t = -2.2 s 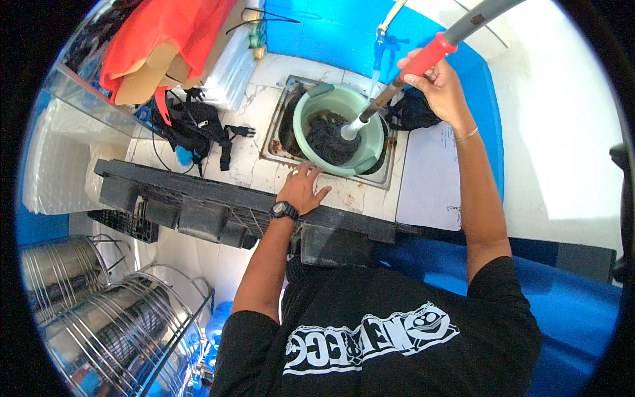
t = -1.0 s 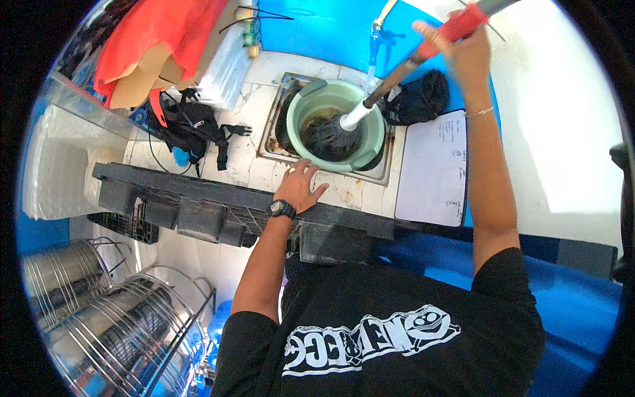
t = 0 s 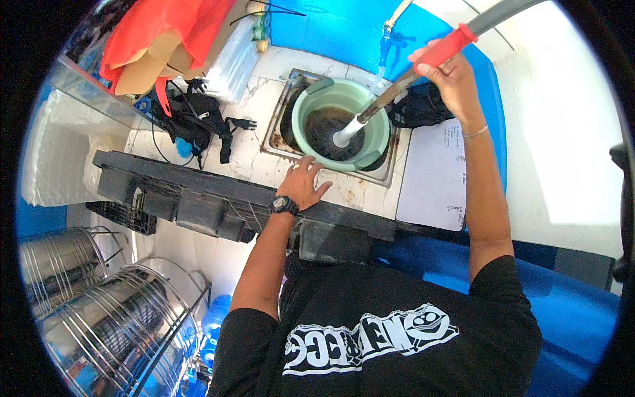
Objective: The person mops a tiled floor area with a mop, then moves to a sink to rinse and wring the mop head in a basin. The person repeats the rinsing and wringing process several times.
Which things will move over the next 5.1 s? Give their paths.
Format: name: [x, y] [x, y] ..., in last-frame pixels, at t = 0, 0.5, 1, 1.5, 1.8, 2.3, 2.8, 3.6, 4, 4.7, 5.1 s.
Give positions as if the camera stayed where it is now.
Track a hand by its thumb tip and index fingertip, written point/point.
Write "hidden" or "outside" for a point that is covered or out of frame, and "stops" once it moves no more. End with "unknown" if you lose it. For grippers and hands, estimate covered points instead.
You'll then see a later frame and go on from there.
string mop with red grip: [399, 86] [396, 89] [429, 61] [394, 80] [417, 61] [399, 71] [383, 84] [384, 91] [406, 74] [396, 75] [399, 73]
right hand: [417, 65]/[424, 47] [420, 60]/[435, 48] [459, 25]/[479, 20] [416, 58]/[427, 38] [436, 27]/[464, 11] [419, 46]/[428, 33] [403, 67]/[411, 43] [396, 69]/[399, 47] [427, 41]/[449, 28] [417, 46]/[437, 29] [420, 44]/[427, 41]

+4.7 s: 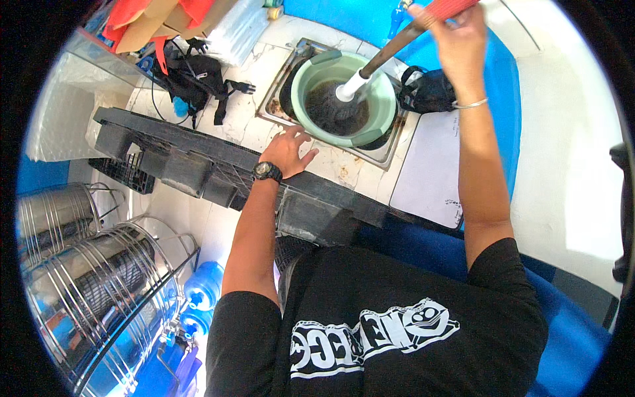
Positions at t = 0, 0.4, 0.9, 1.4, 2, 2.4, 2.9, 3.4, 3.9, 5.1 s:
string mop with red grip: [399, 43] [405, 43] [396, 70] [414, 49] [430, 28] [399, 57] [401, 55] [425, 27] [403, 44] [384, 62]
right hand: [424, 13]/outside [430, 14]/[439, 14] [406, 49]/[416, 38] [430, 18]/[449, 18] outside [412, 31]/[419, 15] [415, 26]/[430, 19] outside [417, 20]/[423, 11] [395, 40]/[399, 36]

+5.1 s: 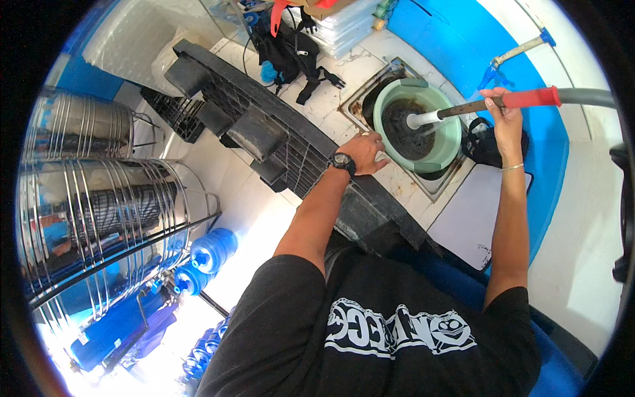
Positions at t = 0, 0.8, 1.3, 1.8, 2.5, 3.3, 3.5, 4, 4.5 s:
string mop with red grip: [471, 107] [495, 101] [477, 107] [488, 102] [477, 113] [503, 95] [517, 97] [538, 104] [540, 103]
left hand: [386, 161]/[382, 150] [387, 158]/[382, 146] [385, 159]/[380, 147] [384, 159]/[377, 146] [383, 160]/[378, 147] [504, 106]/[489, 99] [524, 107]/[505, 100] [535, 98]/[518, 106] [542, 105]/[535, 104]
right hand: [486, 93]/[490, 91] [518, 83]/[526, 76] [496, 96]/[507, 86] [500, 81]/[521, 86] [489, 95]/[503, 93] [582, 80]/[583, 64] unknown

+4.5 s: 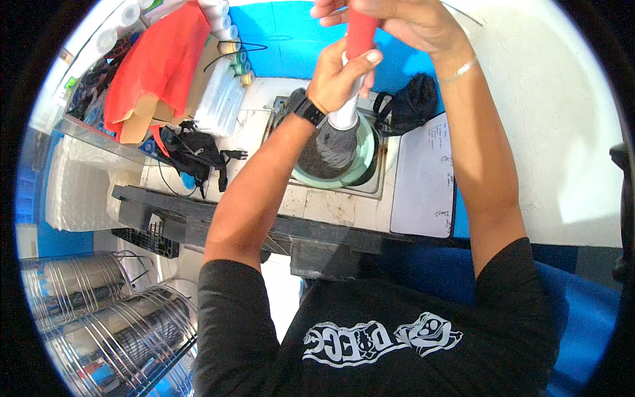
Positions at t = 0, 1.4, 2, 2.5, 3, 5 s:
string mop with red grip: [355, 62] [358, 64] [375, 47] [343, 78] [354, 57] [354, 30]
left hand: [374, 55]/[372, 58] [382, 67]/[373, 65] [402, 70]/[395, 79] [367, 71]/[350, 74] [342, 63]/[334, 61] [370, 63]/[361, 47]
right hand: outside outside/[371, 2] outside [342, 6]/[346, 22] outside unknown

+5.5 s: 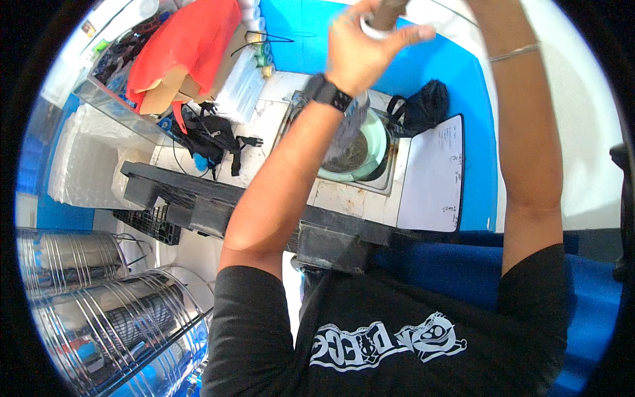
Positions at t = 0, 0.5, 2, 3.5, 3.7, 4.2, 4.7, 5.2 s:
string mop with red grip: [385, 18] [362, 30] [192, 39] [218, 34] [217, 22] outside [339, 29] [344, 67]
light green plastic basin: [347, 145] [347, 145] [340, 139] [357, 119] [352, 129] [345, 141] stops
left hand: [426, 40]/[396, 24] [372, 44]/[356, 48] [198, 53]/[231, 49] [222, 39]/[251, 39] [224, 32]/[253, 33] [287, 12]/[299, 17] [350, 45]/[344, 52] [345, 87]/[345, 87]

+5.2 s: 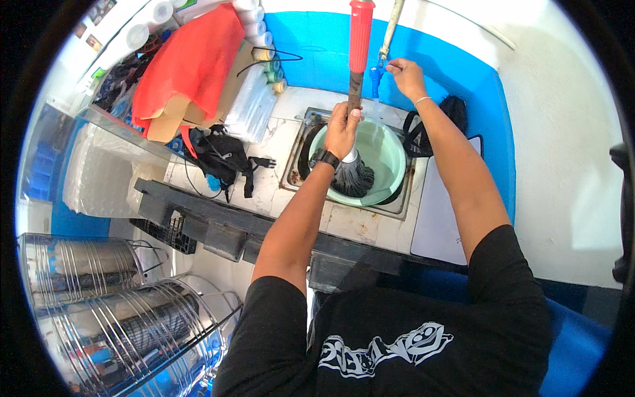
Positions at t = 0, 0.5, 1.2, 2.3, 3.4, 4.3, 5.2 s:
string mop with red grip: [355, 87] [375, 99] [382, 95] [426, 69] [393, 115] [398, 89] [422, 91]
left hand: [357, 110]/[357, 109] [377, 133]/[371, 112] [299, 200]/[293, 197] [302, 199]/[297, 201] stops
right hand: [386, 65]/[389, 64] [402, 65]/[388, 57] [391, 18]/[398, 7] outside [415, 59]/[431, 32] [423, 43]/[438, 16] [445, 34]/[462, 18]

